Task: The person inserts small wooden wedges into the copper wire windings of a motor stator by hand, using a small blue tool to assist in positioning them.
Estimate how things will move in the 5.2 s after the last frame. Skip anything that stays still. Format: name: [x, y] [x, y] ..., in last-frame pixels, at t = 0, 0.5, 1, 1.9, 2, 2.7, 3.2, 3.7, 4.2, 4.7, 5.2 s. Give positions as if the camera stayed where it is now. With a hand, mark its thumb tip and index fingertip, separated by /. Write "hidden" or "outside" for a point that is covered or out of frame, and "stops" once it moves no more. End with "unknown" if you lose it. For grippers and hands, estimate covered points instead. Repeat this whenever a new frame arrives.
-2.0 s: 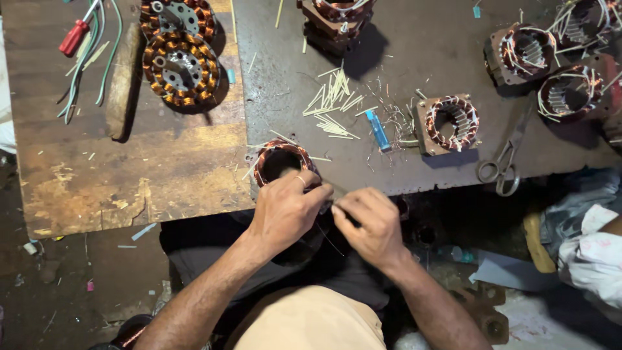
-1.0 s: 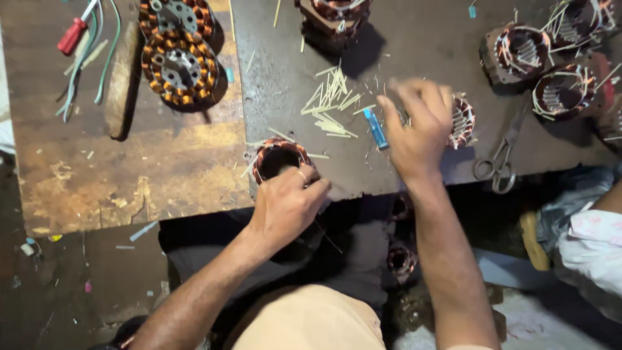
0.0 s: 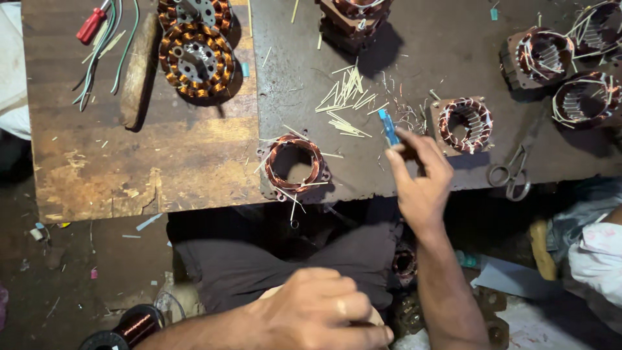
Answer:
thin cream wedge stick: [396, 148] [386, 224] [378, 226] [390, 228] [381, 229] [380, 230] [373, 223] [340, 211] [320, 199] [316, 197] [314, 200]
left hand: [361, 313]/[366, 311] [346, 219]/[348, 209] [351, 223]/[352, 211] [347, 225]/[349, 213] [348, 225]/[350, 213] [346, 225]/[350, 213] [336, 217]/[336, 198] [341, 232]/[348, 220] [326, 242]/[337, 228] [319, 214]/[323, 205] [313, 213]/[316, 205]
right hand: [391, 154]/[399, 134] [384, 225]/[396, 219] [374, 225]/[387, 219] [386, 225]/[400, 220] [378, 227]/[389, 222] [375, 228]/[386, 222] [370, 221]/[378, 218] [339, 219]/[343, 207] [339, 224]/[332, 220] [354, 214]/[356, 210] [362, 203]/[359, 198]

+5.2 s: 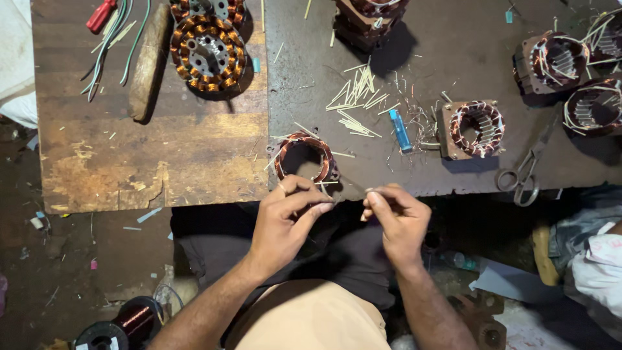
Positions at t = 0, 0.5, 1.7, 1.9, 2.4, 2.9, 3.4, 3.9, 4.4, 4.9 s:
thin cream wedge stick: [325, 191] [326, 193] [325, 195] [325, 195] [325, 195] [325, 195] [325, 195] [325, 195] [329, 191] [336, 185]
left hand: [324, 205]/[327, 197] [315, 191]/[311, 182] [271, 188]/[264, 174] [276, 186]/[268, 192] [296, 183]/[281, 196] [297, 183]/[281, 193] [289, 195]/[309, 176] [287, 197]/[312, 178] [283, 194]/[289, 178] [292, 197]/[298, 186]
right hand: [372, 195]/[370, 190] [339, 184]/[330, 183] [319, 183]/[315, 174] [318, 188]/[316, 178] [319, 187]/[317, 178] [324, 188]/[317, 177] [345, 180]/[335, 161] [341, 185]/[328, 165] [348, 197]/[340, 191] [354, 182]/[366, 165]

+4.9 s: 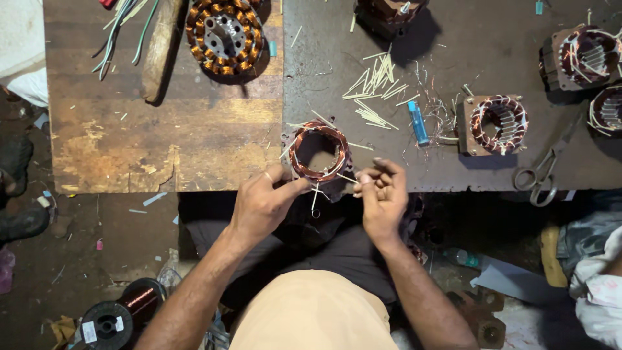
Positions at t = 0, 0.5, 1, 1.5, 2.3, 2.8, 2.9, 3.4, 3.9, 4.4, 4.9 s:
round copper-wound motor stator: [320, 155] [321, 159] [322, 160] [322, 161] [322, 161] [324, 161] [325, 159] [328, 164] stops
thin cream wedge stick: [346, 178] [357, 176] [355, 176] [349, 168] [355, 165] [355, 165] [355, 165] hidden hidden hidden hidden
left hand: [302, 189]/[308, 179] [315, 199]/[314, 189] [332, 196]/[330, 184] [342, 186]/[339, 177] [319, 188]/[323, 178] [310, 187]/[320, 170] [301, 189]/[306, 171] [278, 202]/[259, 160] [316, 194]/[325, 179] [336, 187]/[345, 173] [318, 183]/[333, 162]
right hand: [365, 176]/[378, 159] [351, 178]/[354, 170] [351, 177]/[353, 172] [347, 175]/[351, 171] [339, 182]/[348, 176] [347, 181]/[354, 172] [363, 183]/[366, 172] [382, 204]/[390, 155] [333, 201]/[338, 188] [356, 187]/[362, 174] [343, 186]/[341, 177]

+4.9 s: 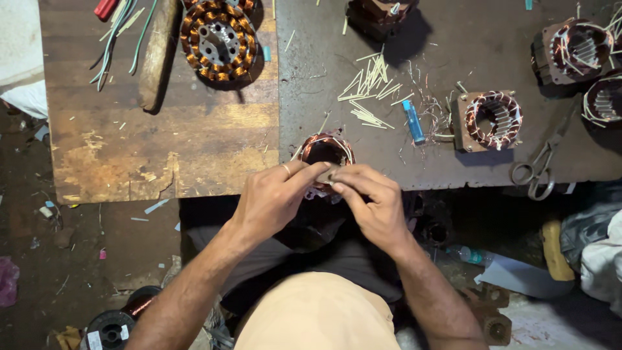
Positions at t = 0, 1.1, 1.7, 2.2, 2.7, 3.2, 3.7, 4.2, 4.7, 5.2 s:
left hand: [312, 183]/[326, 161] [307, 186]/[313, 175] [303, 185]/[311, 174] [285, 147]/[289, 137] [309, 190]/[314, 175] [332, 189]/[335, 180] [298, 178]/[307, 162] [292, 164]/[281, 168] [306, 172]/[287, 177] [297, 163]/[284, 172]
right hand: [337, 185]/[335, 177] [344, 183]/[338, 175] [366, 189]/[347, 171] [334, 230]/[351, 191] [326, 202]/[334, 186] [362, 184]/[362, 170] [324, 188]/[325, 178] [321, 190]/[323, 179] [320, 190]/[320, 176] [331, 192]/[325, 181]

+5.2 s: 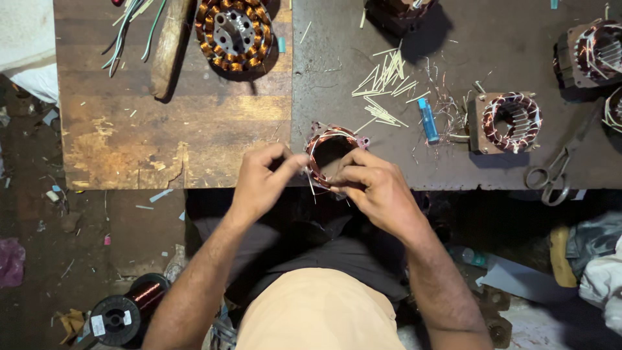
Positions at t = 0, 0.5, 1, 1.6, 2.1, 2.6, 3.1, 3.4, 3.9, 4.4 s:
left hand: [306, 158]/[292, 168] [306, 181]/[327, 171] [307, 182]/[325, 177] [317, 186]/[320, 174] [327, 190]/[328, 182] [345, 195]/[342, 185] [318, 187]/[318, 176] [316, 184]/[317, 168] [322, 183]/[324, 167] [317, 179]/[322, 164]
right hand: [340, 189]/[334, 178] [348, 183]/[343, 168] [355, 183]/[346, 171] [335, 201]/[344, 183] [343, 196]/[344, 185] [377, 166]/[376, 161] [374, 167]/[373, 162] [377, 168]/[375, 162] [343, 181]/[363, 146] [368, 171]/[374, 145]

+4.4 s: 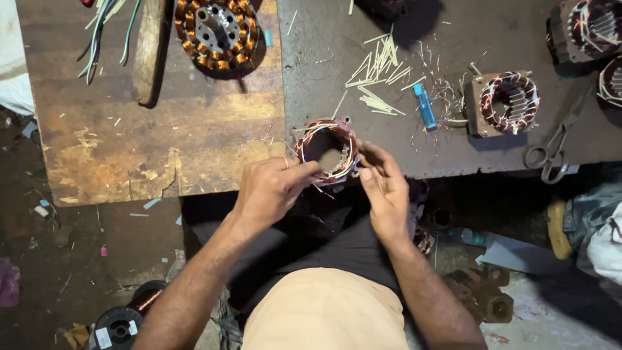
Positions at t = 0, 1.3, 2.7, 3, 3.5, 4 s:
round copper-wound motor stator: [327, 153] [315, 152] [314, 149] [316, 150] [314, 134] outside
left hand: [311, 179]/[316, 164] [327, 188]/[328, 177] [272, 178]/[279, 165] [267, 155]/[286, 116] [229, 132]/[233, 121] [238, 126]/[237, 116]
right hand: [363, 168]/[367, 141] [345, 191]/[350, 177] [349, 122]/[349, 116] [318, 132]/[328, 105] [324, 114]/[338, 98] outside

